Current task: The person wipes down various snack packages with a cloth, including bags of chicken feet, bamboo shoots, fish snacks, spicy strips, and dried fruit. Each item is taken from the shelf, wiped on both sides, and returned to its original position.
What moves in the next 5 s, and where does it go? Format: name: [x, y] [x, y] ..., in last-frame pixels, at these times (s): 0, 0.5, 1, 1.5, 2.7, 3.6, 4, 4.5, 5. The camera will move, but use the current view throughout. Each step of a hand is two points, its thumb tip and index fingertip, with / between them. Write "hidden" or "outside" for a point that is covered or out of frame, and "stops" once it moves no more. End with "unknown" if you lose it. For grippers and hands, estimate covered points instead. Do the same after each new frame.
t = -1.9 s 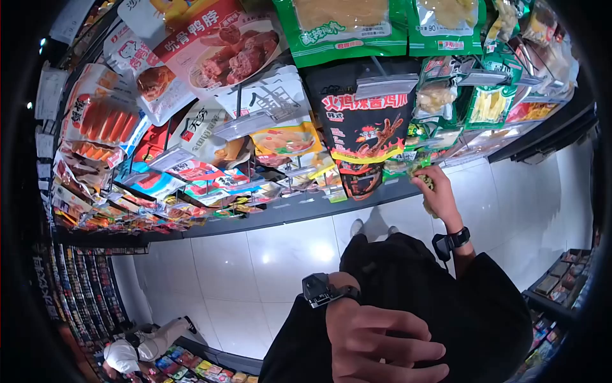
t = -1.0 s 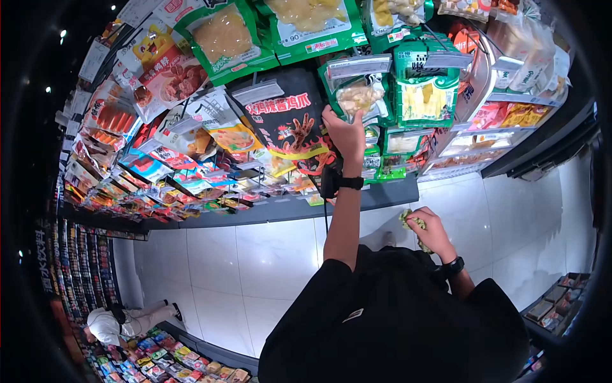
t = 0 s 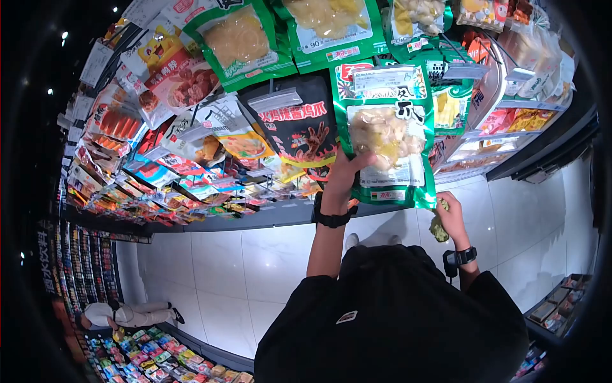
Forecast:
light green cloth: [438, 225] [451, 192] [393, 203] [401, 205] [389, 215] [395, 203] [390, 203] [400, 199] [400, 204]
green bag of pickled chicken feet: [384, 134] [402, 190] [403, 198] [399, 204] [398, 194] [417, 213] [413, 209] [404, 206] [395, 199]
left hand: [374, 155]/[370, 132] [392, 207]/[398, 192] [381, 205]/[394, 199] [383, 206]/[399, 199] [384, 202]/[396, 198] [410, 235]/[414, 212] [404, 232]/[408, 208] [399, 227]/[400, 203] [389, 205]/[397, 194]
right hand: [438, 201]/[437, 199] [466, 192]/[458, 171] [398, 220]/[393, 202] [408, 213]/[407, 195] [399, 227]/[392, 213] [406, 207]/[400, 191] [399, 209]/[396, 193] [407, 200]/[406, 183] [408, 219]/[402, 201]

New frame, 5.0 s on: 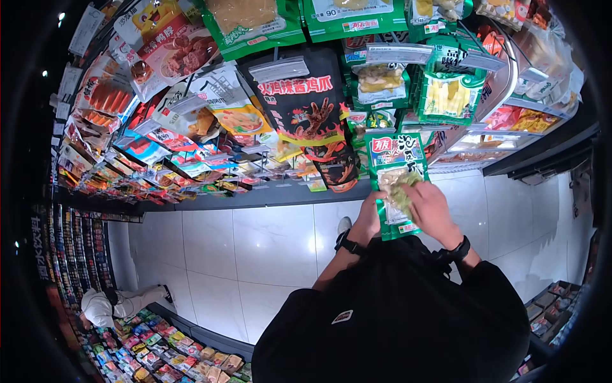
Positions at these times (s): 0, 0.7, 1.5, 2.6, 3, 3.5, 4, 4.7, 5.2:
light green cloth: [404, 191] [397, 203] [383, 192] [451, 214] [405, 199] [385, 191] [383, 199] [385, 179] [385, 203]
green bag of pickled chicken feet: [398, 185] [400, 180] [411, 181] [415, 195] [402, 184] [398, 197] [396, 197] [395, 184] [391, 181]
left hand: [391, 191]/[400, 179] [375, 174]/[404, 171] [372, 173]/[399, 169] [404, 201]/[410, 182] [392, 185]/[411, 178] [379, 186]/[398, 180] [368, 187]/[386, 182] [371, 176]/[391, 167] [363, 172]/[394, 168]
right hand: [411, 207]/[406, 188] [407, 217]/[397, 203] [403, 208]/[392, 191] [445, 183]/[443, 167] [420, 201]/[420, 181] [399, 202]/[388, 183] [401, 214]/[387, 200] [397, 199]/[388, 181] [397, 225]/[383, 203]

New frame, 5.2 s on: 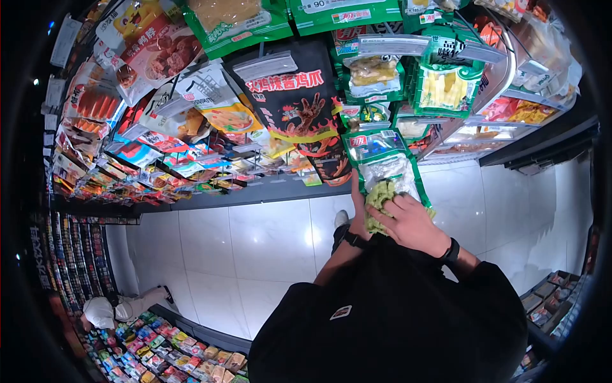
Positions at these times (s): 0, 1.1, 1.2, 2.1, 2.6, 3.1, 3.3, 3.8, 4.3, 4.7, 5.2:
light green cloth: [381, 201] [429, 172] [429, 169] [459, 216] [427, 182] [430, 161] [429, 160] [435, 154] [432, 158] [435, 161] [468, 143]
green bag of pickled chicken feet: [387, 177] [402, 185] [408, 193] [429, 188] [400, 152] [385, 89] [387, 88] [382, 91] [384, 88] [380, 77] [374, 74]
left hand: [358, 169]/[389, 164] [381, 184]/[399, 179] [395, 193]/[411, 189] [416, 195]/[390, 163] [391, 121]/[383, 113] [374, 66]/[365, 60] [373, 68]/[365, 61] [367, 68]/[359, 61] [368, 64]/[361, 56] [368, 49]/[352, 39] [403, 106]/[403, 90]
right hand: [394, 223]/[379, 202] [447, 177]/[446, 156] [441, 177]/[439, 155] [449, 191]/[446, 172] [431, 148]/[427, 147] [440, 144]/[434, 152] [436, 145]/[432, 154] [439, 138]/[434, 144] [435, 141]/[431, 146] [437, 146]/[434, 152] [472, 128]/[475, 117]

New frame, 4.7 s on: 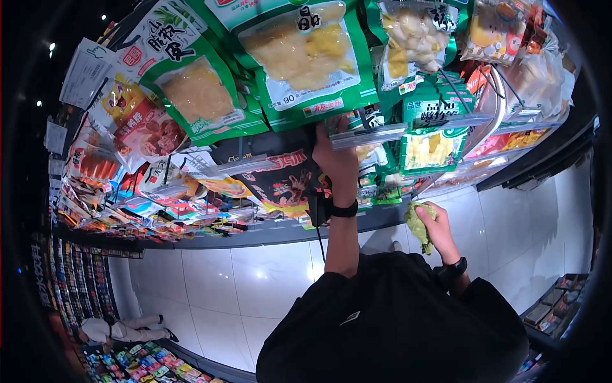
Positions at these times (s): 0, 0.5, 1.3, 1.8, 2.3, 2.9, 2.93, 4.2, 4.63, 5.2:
light green cloth: [419, 224] [453, 199] [454, 194] [505, 192] [473, 204] [438, 251] [437, 256] [408, 275] [425, 267] [432, 248]
green bag of bamboo shoots: [432, 140] [432, 140] [437, 147] [463, 184] [448, 234] [438, 245] [435, 244] [390, 239] [399, 239] [411, 236]
left hand: [349, 124]/[333, 115] [386, 177]/[384, 164] [435, 176]/[426, 163] [449, 204]/[450, 178] [433, 224]/[447, 223] [417, 238]/[443, 231] [413, 238]/[439, 231] [382, 261]/[396, 245] [385, 258]/[402, 242] [401, 258]/[419, 241]
right hand: [421, 210]/[419, 214] [457, 185]/[461, 171] [458, 179]/[456, 175] [502, 183]/[497, 178] [478, 212]/[479, 195] [443, 268]/[438, 256] [440, 275]/[435, 263] [417, 290]/[413, 269] [436, 274]/[438, 260] [428, 267]/[437, 244]

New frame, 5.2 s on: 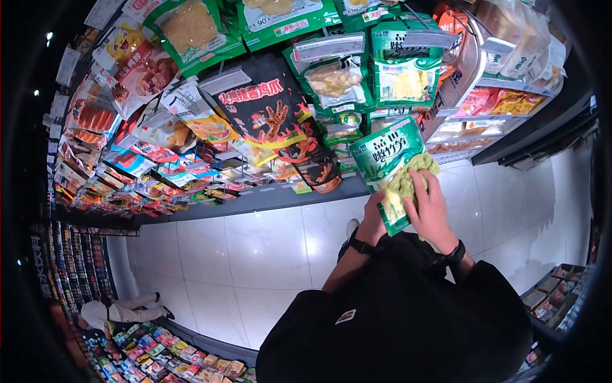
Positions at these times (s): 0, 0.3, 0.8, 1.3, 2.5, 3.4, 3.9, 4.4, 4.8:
light green cloth: [414, 176] [418, 156] [416, 154] [393, 161] [394, 187] [447, 147] [389, 165] [405, 174] [400, 160]
green bag of bamboo shoots: [395, 174] [398, 185] [391, 180] [406, 192] [380, 181] [412, 186] [416, 187] [395, 178] [410, 184]
left hand: [384, 193]/[403, 179] [384, 192]/[406, 181] [374, 184]/[397, 174] [390, 181]/[410, 173] [392, 171]/[403, 158] [393, 189]/[412, 184] [393, 191]/[411, 183] [388, 189]/[405, 179] [395, 186]/[411, 176]
right hand: [412, 199]/[419, 171] [422, 177]/[426, 157] [418, 184]/[419, 165] [407, 188]/[404, 169] [400, 220]/[400, 189] [449, 162]/[452, 146] [406, 192]/[394, 175] [421, 199]/[411, 180] [416, 184]/[405, 167]

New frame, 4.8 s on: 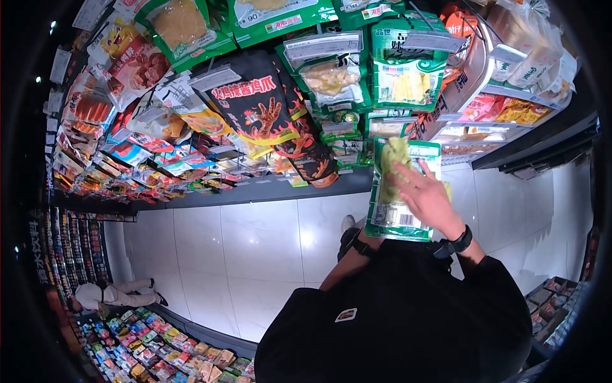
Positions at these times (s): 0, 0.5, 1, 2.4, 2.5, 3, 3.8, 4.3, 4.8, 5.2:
light green cloth: [394, 167] [414, 175] [381, 186] hidden hidden [465, 160] [460, 94] [457, 94] [461, 113] [460, 111]
green bag of bamboo shoots: [404, 190] [385, 175] [396, 171] [471, 184] [466, 179] [435, 124] [422, 69] [419, 67] [418, 62] [418, 62]
left hand: [388, 190]/[406, 181] [373, 193]/[389, 183] [376, 183]/[389, 170] [469, 205]/[448, 161] [457, 192]/[431, 154] [410, 109]/[401, 104] [395, 55]/[383, 55] [396, 55]/[382, 55] [423, 76]/[421, 69] [463, 94]/[462, 85]
right hand: [409, 192]/[399, 174] [421, 208]/[413, 188] [404, 212]/[388, 197] [467, 184]/[462, 178] [470, 181]/[466, 173] [455, 128]/[452, 124] [449, 72]/[452, 78] [446, 68]/[448, 72] [467, 82]/[463, 84] [462, 79]/[454, 80]

